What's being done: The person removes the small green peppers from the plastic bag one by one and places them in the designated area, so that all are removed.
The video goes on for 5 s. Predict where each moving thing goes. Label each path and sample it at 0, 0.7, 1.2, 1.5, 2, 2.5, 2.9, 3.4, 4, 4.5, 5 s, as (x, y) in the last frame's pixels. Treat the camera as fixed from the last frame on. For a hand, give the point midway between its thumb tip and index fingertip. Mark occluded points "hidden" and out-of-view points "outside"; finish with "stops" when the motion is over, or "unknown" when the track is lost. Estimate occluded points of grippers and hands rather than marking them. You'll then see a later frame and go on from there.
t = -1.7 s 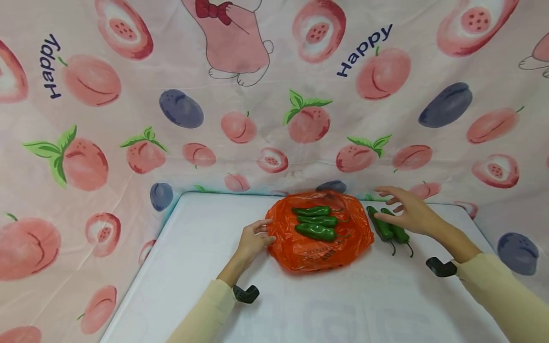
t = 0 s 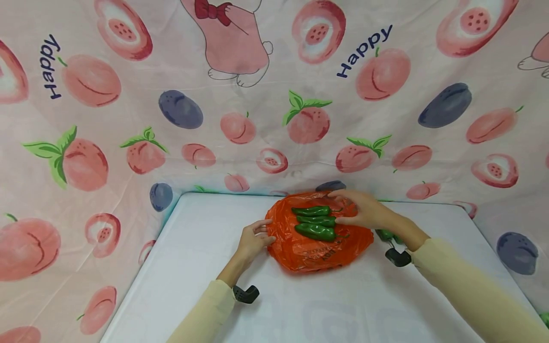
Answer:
plump green pepper: (316, 232) (316, 232) (316, 232) (314, 231) (312, 235) (311, 236) (311, 236) (311, 236) (308, 230) (305, 215) (303, 211)
right hand: (333, 210) (319, 222) (316, 226) (315, 229) (313, 235) (312, 237) (311, 237) (310, 238) (309, 233) (305, 216) (304, 212)

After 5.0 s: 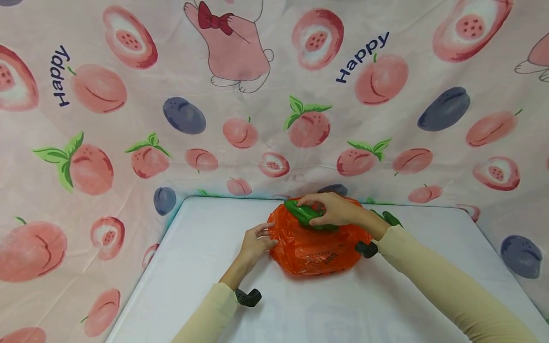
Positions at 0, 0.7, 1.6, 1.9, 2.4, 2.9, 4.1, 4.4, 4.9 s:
plump green pepper: (305, 214) (323, 203) (363, 196) (379, 198) (399, 202) (411, 207) (414, 223) (414, 227) (413, 229)
right hand: (305, 215) (323, 205) (365, 199) (378, 201) (398, 205) (408, 208) (411, 221) (411, 223) (411, 226)

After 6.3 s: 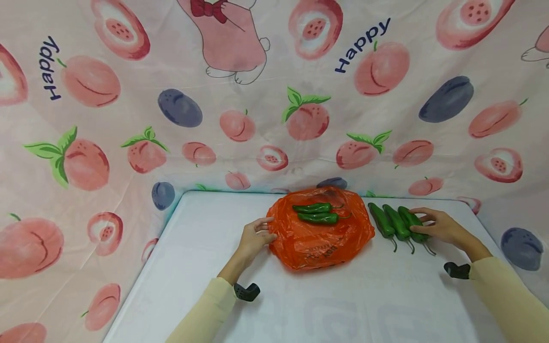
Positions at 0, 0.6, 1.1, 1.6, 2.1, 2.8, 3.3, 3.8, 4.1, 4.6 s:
right hand: (409, 220) (410, 219) (413, 218) (412, 216) (407, 211) (403, 205) (393, 201) (375, 200) (362, 200) (340, 201)

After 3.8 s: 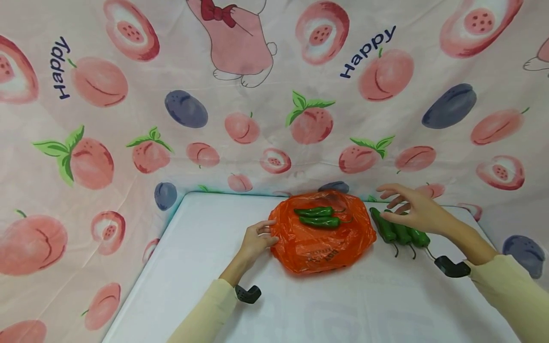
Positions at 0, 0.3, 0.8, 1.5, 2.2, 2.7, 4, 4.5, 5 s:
right hand: (378, 204) (364, 203) (342, 205) (324, 211) (321, 218) (322, 222) (321, 227) (320, 229) (319, 231)

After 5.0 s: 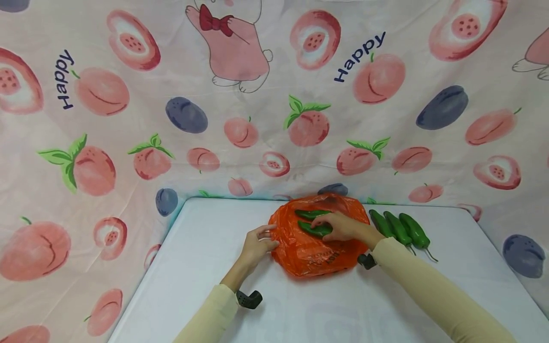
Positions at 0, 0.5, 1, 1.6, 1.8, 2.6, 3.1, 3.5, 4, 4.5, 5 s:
slender green pepper: (315, 231) (314, 232) (316, 230) (320, 227) (321, 227) (344, 235) (365, 239) (378, 240) (392, 249) (395, 256) (397, 262)
right hand: (318, 234) (318, 235) (320, 235) (323, 233) (325, 234) (347, 239) (367, 243) (380, 246) (393, 252) (396, 260) (397, 267)

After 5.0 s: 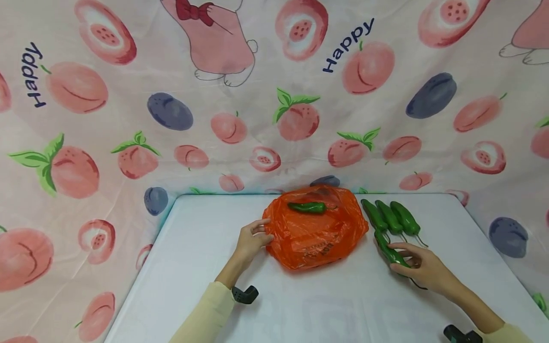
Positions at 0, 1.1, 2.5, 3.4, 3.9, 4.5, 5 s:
right hand: (389, 256) (388, 259) (387, 259) (389, 243) (383, 236) (371, 229) (354, 222)

